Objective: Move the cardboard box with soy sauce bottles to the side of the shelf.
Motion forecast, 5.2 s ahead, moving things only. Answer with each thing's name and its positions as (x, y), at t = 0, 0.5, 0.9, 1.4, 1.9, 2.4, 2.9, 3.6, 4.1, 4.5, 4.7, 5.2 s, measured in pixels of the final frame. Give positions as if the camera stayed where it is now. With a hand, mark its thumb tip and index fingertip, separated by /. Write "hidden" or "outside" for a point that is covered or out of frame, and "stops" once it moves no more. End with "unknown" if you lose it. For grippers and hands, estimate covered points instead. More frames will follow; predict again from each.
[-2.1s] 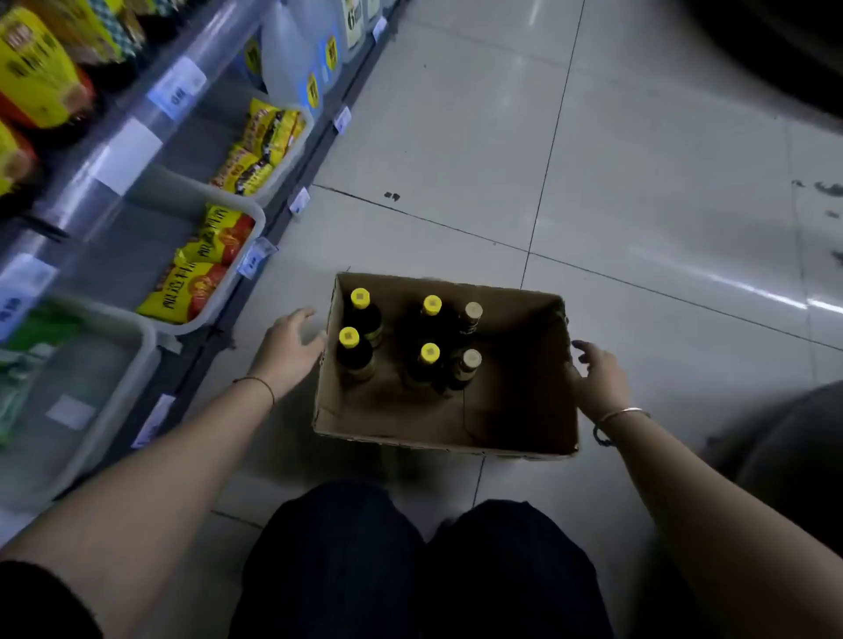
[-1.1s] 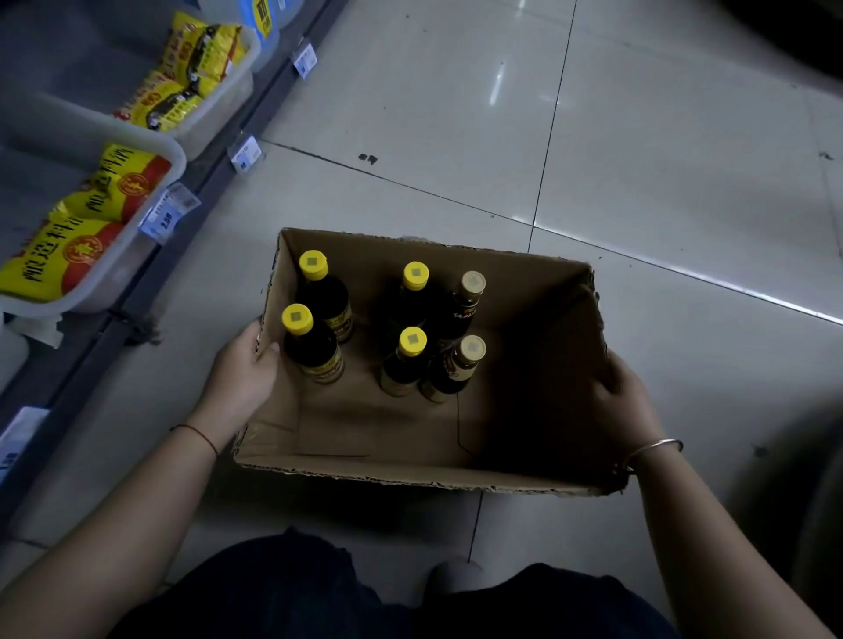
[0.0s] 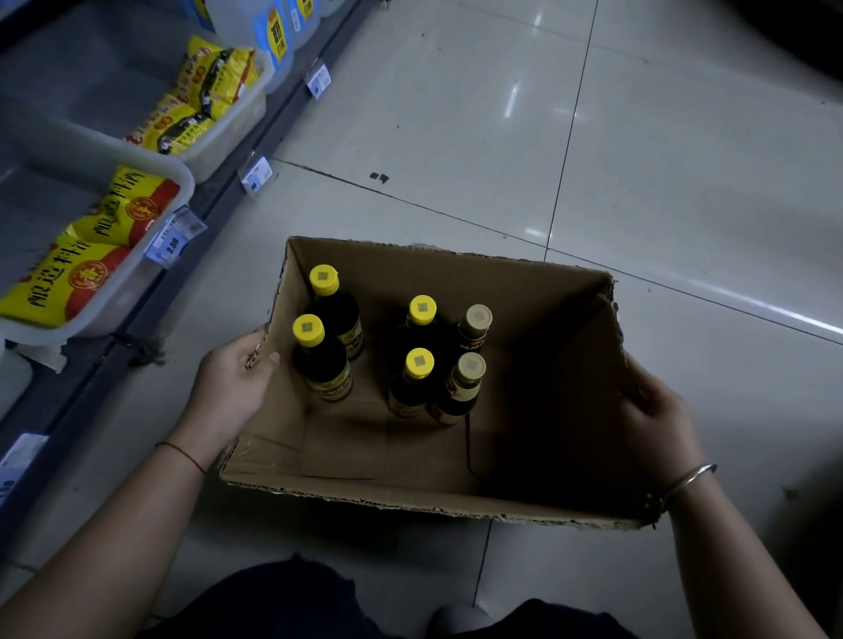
open cardboard box: (441, 389) (466, 320) (596, 47) outside outside outside outside outside outside outside outside outside
yellow-capped bottle with yellow label: (323, 360) (316, 296) (311, 71) outside outside outside outside outside outside outside outside outside
yellow-capped bottle with yellow label: (337, 311) (336, 243) (335, 7) outside outside outside outside outside outside outside outside outside
yellow-capped bottle with green label: (412, 385) (430, 320) (522, 77) outside outside outside outside outside outside outside outside outside
yellow-capped bottle with green label: (419, 325) (437, 253) outside outside outside outside outside outside outside outside stops
slim gold-capped dark bottle: (458, 389) (489, 326) (616, 89) outside outside outside outside outside outside outside stops
slim gold-capped dark bottle: (472, 332) (499, 266) (602, 28) outside outside outside outside outside outside outside stops
left hand: (277, 354)/(270, 329) (260, 286)/(253, 257) (203, 27)/(184, 11) outside outside outside outside outside outside outside outside outside
right hand: (618, 401)/(610, 347) (685, 332)/(672, 272) outside outside outside outside outside outside outside outside outside outside

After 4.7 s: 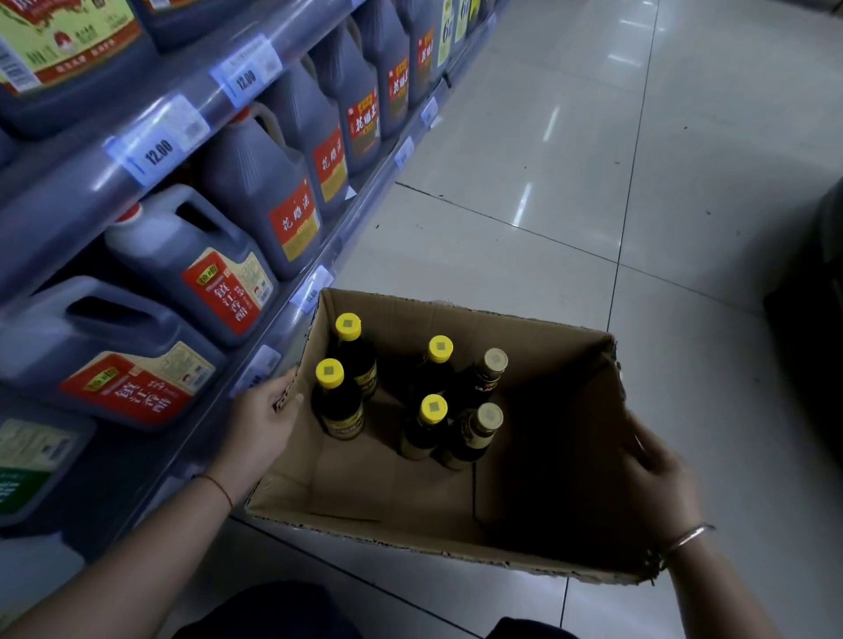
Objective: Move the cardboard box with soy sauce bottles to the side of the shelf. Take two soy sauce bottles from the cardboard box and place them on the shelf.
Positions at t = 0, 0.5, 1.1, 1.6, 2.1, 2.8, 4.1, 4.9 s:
yellow-capped bottle with yellow label: (337, 399) (336, 408) (333, 406) (333, 406) (330, 406) (174, 363) hidden hidden
yellow-capped bottle with yellow label: (356, 354) (353, 360) (351, 357) (351, 357) (352, 355) (282, 288) hidden hidden
left hand: (301, 394)/(295, 363) (302, 409)/(291, 377) (309, 405)/(293, 359) (336, 412)/(322, 375) (334, 396)/(326, 378) (164, 322)/(152, 304) unknown
right hand: (616, 451)/(609, 401) (612, 466)/(611, 417) (618, 417)/(623, 386) (364, 348)/(370, 319) (336, 351)/(351, 339) (258, 249)/(277, 261) unknown

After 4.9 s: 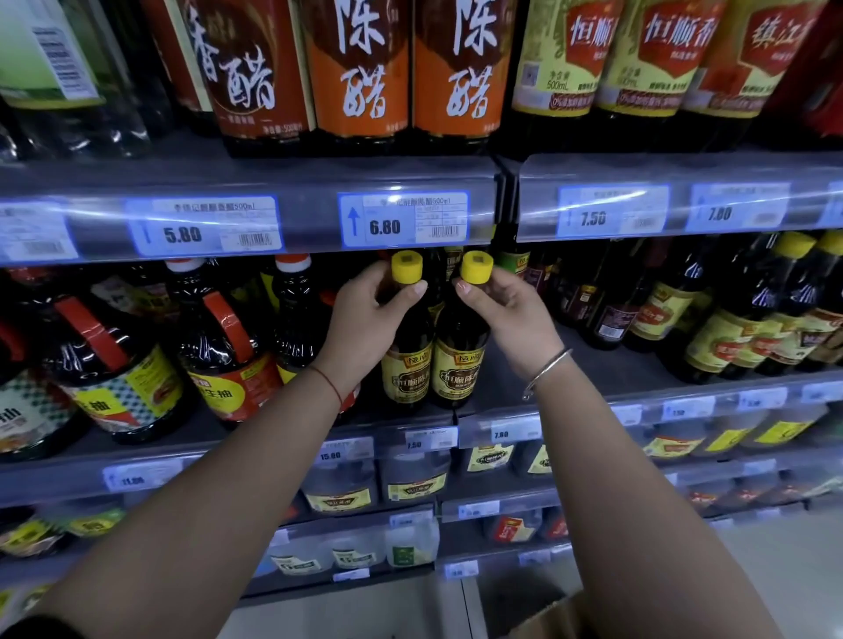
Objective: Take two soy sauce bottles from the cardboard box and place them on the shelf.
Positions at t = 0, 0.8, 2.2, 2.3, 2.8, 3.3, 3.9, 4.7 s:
left hand: (424, 283)/(423, 270) (431, 385)/(378, 312) (479, 498)/(468, 476) (517, 523)/(509, 500) (618, 632)/(621, 615) outside outside outside
right hand: (458, 288)/(454, 279) (459, 379)/(476, 331) (544, 496)/(543, 475) (583, 536)/(579, 515) outside outside outside outside

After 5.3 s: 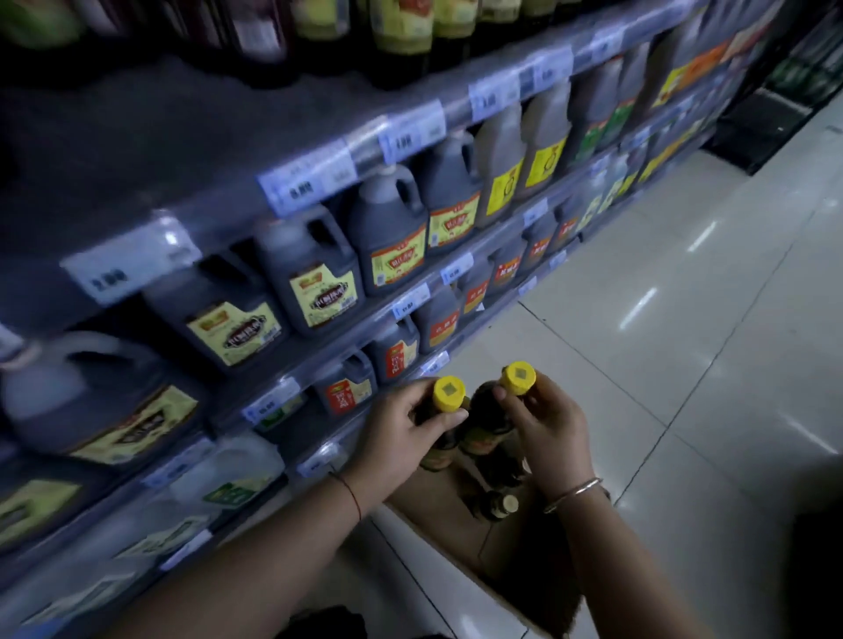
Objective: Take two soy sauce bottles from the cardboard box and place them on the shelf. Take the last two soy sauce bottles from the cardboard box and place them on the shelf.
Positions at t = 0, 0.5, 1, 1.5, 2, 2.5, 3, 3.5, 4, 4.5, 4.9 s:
yellow-capped bottle with green label: (443, 424) hidden hidden outside outside outside outside outside outside stops
yellow-capped bottle with green label: (494, 411) (463, 15) outside outside outside outside outside (105, 6) (74, 1) stops
left hand: (467, 412)/(465, 396) outside unknown
right hand: (496, 394)/(499, 389) outside outside outside outside outside (124, 82)/outside (97, 100)/(110, 8) (153, 109)/(183, 53) (520, 358)/(515, 331) (554, 506)/(545, 511)

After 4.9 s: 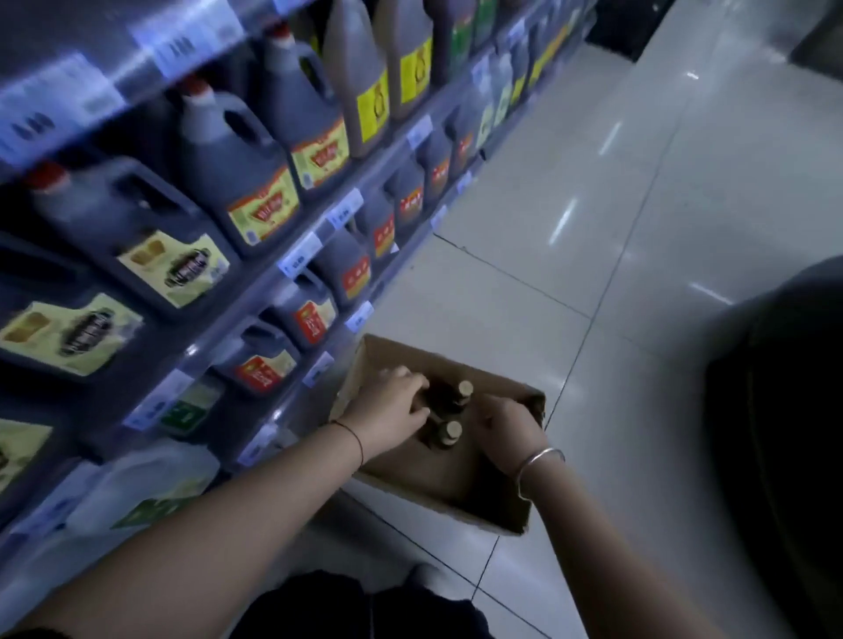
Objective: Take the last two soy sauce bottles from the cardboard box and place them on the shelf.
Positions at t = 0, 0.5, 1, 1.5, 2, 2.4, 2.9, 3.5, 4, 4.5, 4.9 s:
slim gold-capped dark bottle: (444, 435) (444, 435) (442, 433) (403, 417) (233, 261) hidden hidden outside outside outside outside
slim gold-capped dark bottle: (457, 397) (457, 397) (457, 400) (439, 400) (393, 252) hidden hidden outside outside outside outside
left hand: (431, 404)/(429, 381) (441, 435)/(451, 411) (456, 442)/(461, 424) (417, 409)/(418, 394) (313, 293)/(304, 266) unknown
right hand: (476, 418)/(470, 425) (470, 412)/(475, 406) (452, 400)/(460, 384) (447, 391)/(449, 382) (407, 249)/(409, 240) outside unknown

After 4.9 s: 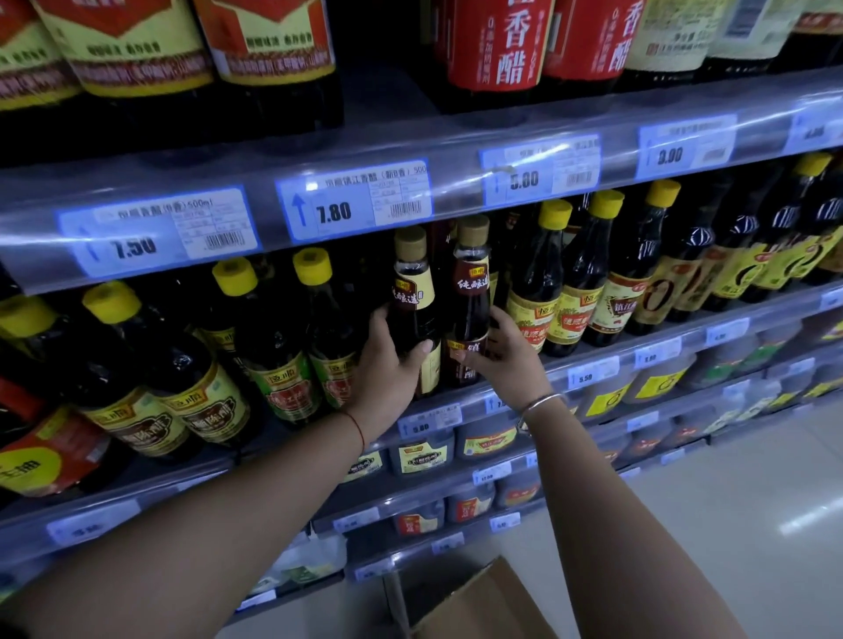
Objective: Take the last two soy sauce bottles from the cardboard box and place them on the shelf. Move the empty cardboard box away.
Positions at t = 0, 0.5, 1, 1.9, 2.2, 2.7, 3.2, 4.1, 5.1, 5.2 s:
open cardboard box: (485, 606) (485, 606) (485, 606) (485, 606) (485, 606) (485, 606) (485, 606) outside outside outside
left hand: (428, 336)/(392, 300) (445, 381)/(395, 327) (437, 378)/(403, 346) (430, 415)/(385, 363) (394, 472)/(369, 425) (416, 595)/(410, 559) outside (463, 598)/(475, 582) (617, 552)/(628, 525) (646, 539)/(657, 513)
right hand: (457, 357)/(480, 310) (465, 365)/(480, 317) (465, 379)/(480, 325) (472, 391)/(490, 346) (458, 429)/(467, 396) (514, 628)/(515, 607) outside outside outside outside

